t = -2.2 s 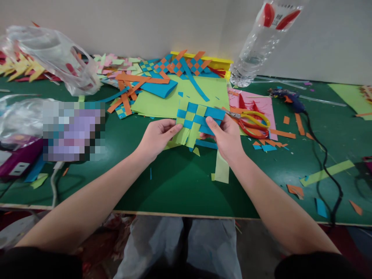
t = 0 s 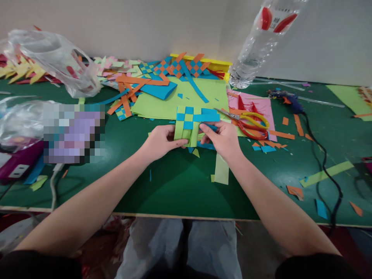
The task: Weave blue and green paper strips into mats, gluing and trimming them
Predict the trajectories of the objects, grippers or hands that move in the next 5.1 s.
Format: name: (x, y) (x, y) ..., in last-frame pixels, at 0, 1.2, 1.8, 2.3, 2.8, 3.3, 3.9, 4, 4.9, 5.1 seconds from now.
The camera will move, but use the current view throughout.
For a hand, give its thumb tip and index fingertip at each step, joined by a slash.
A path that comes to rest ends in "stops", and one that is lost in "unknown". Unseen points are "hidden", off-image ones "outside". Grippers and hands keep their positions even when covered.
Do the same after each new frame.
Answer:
blue and green woven paper mat: (193, 124) (195, 126) (193, 136) (193, 136) (195, 138) (196, 141) (197, 141) (196, 140) (191, 135) (190, 136)
left hand: (190, 142)/(187, 138) (172, 113)/(174, 130) (188, 134)/(184, 138) (189, 135)/(181, 141) (189, 139)/(178, 145) (190, 137)/(183, 145) (191, 141)/(189, 143) (189, 139)/(187, 142) (187, 138)/(189, 139) (189, 140)/(191, 140)
right hand: (200, 125)/(197, 125) (205, 124)/(207, 126) (197, 128)/(202, 132) (204, 123)/(202, 132) (195, 130)/(201, 132) (192, 136)/(196, 127) (193, 136)/(198, 134) (194, 134)/(198, 127) (199, 135)/(194, 135) (199, 135)/(194, 135)

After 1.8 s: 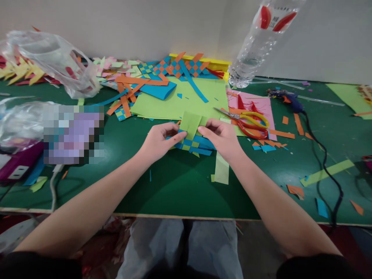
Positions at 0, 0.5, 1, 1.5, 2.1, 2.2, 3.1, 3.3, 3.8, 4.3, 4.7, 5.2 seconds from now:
blue and green woven paper mat: (193, 136) (193, 136) (194, 138) (196, 141) (197, 141) (195, 140) (190, 135) (190, 136) (189, 139) (181, 129) (182, 132) (179, 130)
left hand: (188, 134)/(184, 138) (188, 135)/(181, 141) (189, 139)/(177, 145) (190, 137)/(183, 145) (191, 141)/(189, 143) (189, 139)/(186, 142) (187, 138)/(188, 139) (188, 140)/(190, 140) (192, 143)/(194, 141) (179, 125)/(179, 124) (183, 127)/(181, 123) (178, 124)/(177, 120)
right hand: (196, 128)/(202, 132) (204, 122)/(201, 132) (195, 130)/(201, 132) (191, 136)/(195, 127) (193, 136)/(198, 134) (194, 134)/(198, 127) (198, 135)/(193, 135) (199, 134)/(194, 135) (197, 136)/(193, 136) (197, 129)/(201, 116) (194, 132)/(196, 133) (194, 131)/(197, 132)

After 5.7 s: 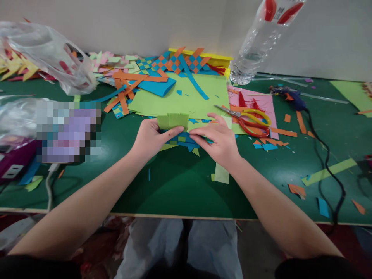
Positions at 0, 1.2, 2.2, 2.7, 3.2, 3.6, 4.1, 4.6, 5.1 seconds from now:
blue and green woven paper mat: (182, 133) (182, 131) (185, 136) (188, 133) (194, 140) (193, 146) stops
left hand: (184, 129)/(184, 127) (181, 126)/(182, 125) (191, 137)/(189, 131) (182, 125)/(181, 128) (188, 134)/(186, 136) (191, 139)/(188, 142) (191, 140)/(187, 144) (190, 139)/(188, 143) (191, 137)/(188, 136)
right hand: (193, 135)/(189, 137) (191, 138)/(187, 134) (187, 141)/(192, 144) (194, 130)/(201, 137) (195, 129)/(202, 127) (193, 131)/(200, 134) (194, 130)/(199, 135) (195, 128)/(198, 131) (195, 129)/(202, 135)

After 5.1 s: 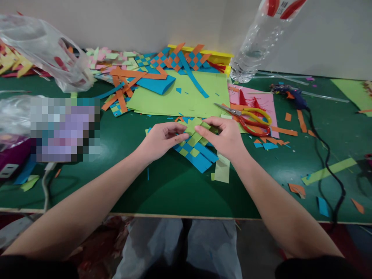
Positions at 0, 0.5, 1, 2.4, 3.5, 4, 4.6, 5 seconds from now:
blue and green woven paper mat: (194, 143) (195, 144) (195, 139) (194, 131) (188, 135) (185, 132) (181, 130) (181, 130)
left hand: (190, 136)/(188, 135) (191, 138)/(188, 140) (189, 135)/(184, 136) (187, 133)/(184, 134) (190, 140)/(189, 134) (188, 136)/(187, 128) (183, 126)/(182, 123) (183, 125)/(181, 121)
right hand: (195, 128)/(202, 134) (194, 127)/(200, 132) (198, 124)/(200, 124) (199, 123)/(202, 122) (193, 132)/(192, 127) (192, 135)/(192, 120) (191, 132)/(190, 129) (191, 133)/(190, 130)

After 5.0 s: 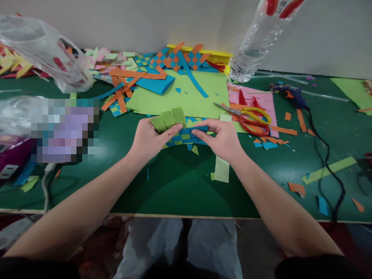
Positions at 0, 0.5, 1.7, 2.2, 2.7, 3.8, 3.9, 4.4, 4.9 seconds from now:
left hand: (182, 125)/(181, 121) (182, 125)/(180, 125) (181, 125)/(177, 122) (180, 125)/(178, 124) (180, 125)/(176, 126) (182, 124)/(178, 126) (182, 125)/(178, 128) (182, 127)/(179, 130) (183, 128)/(182, 128)

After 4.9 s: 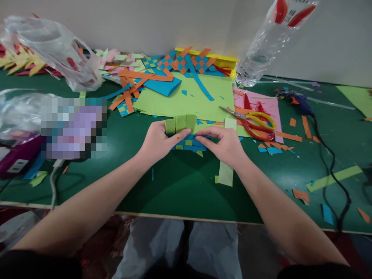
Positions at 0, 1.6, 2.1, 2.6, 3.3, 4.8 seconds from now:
blue and green woven paper mat: (187, 134) (186, 133) (188, 130) (188, 131) (186, 131) (178, 126)
right hand: (196, 138)/(192, 137) (198, 135)/(195, 136) (201, 131)/(198, 131) (200, 132)/(197, 132) (196, 139)/(197, 133) (197, 138)/(198, 142)

